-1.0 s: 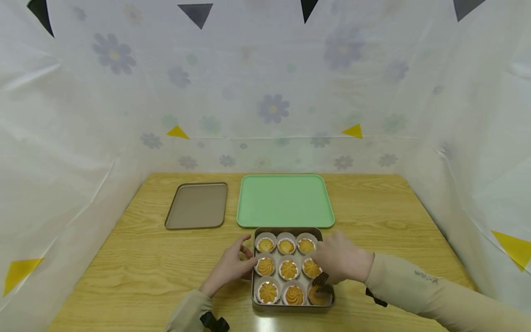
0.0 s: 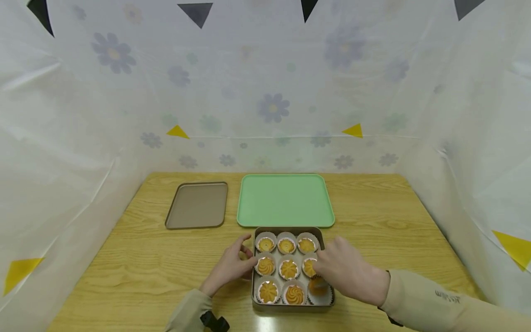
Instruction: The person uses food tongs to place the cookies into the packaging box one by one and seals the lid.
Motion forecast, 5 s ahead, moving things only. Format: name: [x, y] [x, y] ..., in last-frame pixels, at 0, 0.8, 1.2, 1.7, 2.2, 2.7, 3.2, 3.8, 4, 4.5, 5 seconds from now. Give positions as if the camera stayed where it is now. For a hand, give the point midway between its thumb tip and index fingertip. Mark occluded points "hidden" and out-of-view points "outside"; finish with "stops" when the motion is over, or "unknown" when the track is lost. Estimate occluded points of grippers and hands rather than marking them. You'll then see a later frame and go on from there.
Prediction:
metal food tongs: [319, 279] [322, 280] [318, 277] [321, 281] [321, 285] [318, 280] [322, 280] [328, 279] [328, 272] [325, 273] [322, 275]
right hand: [335, 265] [338, 261] [339, 262] [342, 266] [343, 267] [342, 264] [345, 268] [347, 278] [347, 271] [347, 257] [351, 264]

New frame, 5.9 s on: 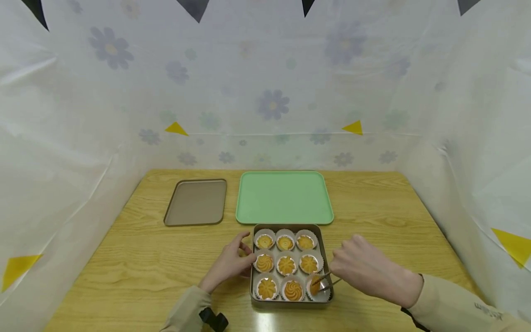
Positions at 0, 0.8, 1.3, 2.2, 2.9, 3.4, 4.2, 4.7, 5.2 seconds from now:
metal food tongs: [328, 279] [323, 269] [328, 274] [332, 276] [333, 274] [334, 274] [325, 276] [325, 280] [330, 270]
right hand: [357, 266] [339, 273] [346, 278] [343, 274] [351, 269] [351, 267] [336, 276] [333, 278] [347, 263]

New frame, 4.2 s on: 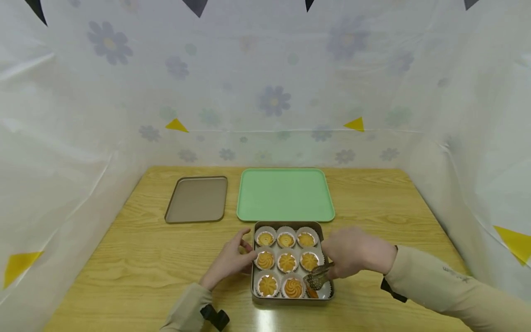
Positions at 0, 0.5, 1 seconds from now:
right hand: [337, 273] [334, 276] [348, 261]

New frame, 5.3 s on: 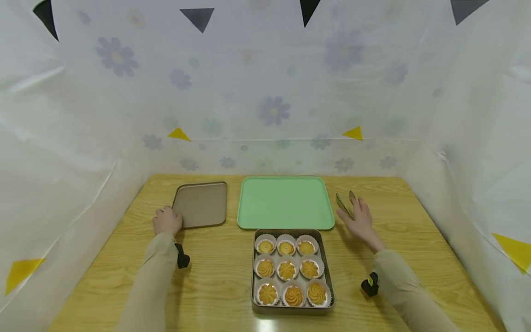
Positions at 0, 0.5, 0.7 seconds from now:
square metal tin lid: [199, 205] [191, 203] [186, 190]
left hand: [175, 213] [166, 213] [158, 201]

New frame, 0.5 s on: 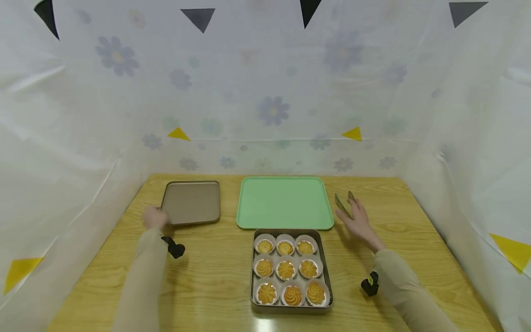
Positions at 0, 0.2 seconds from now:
square metal tin lid: [191, 203] [186, 190]
left hand: [165, 213] [158, 200]

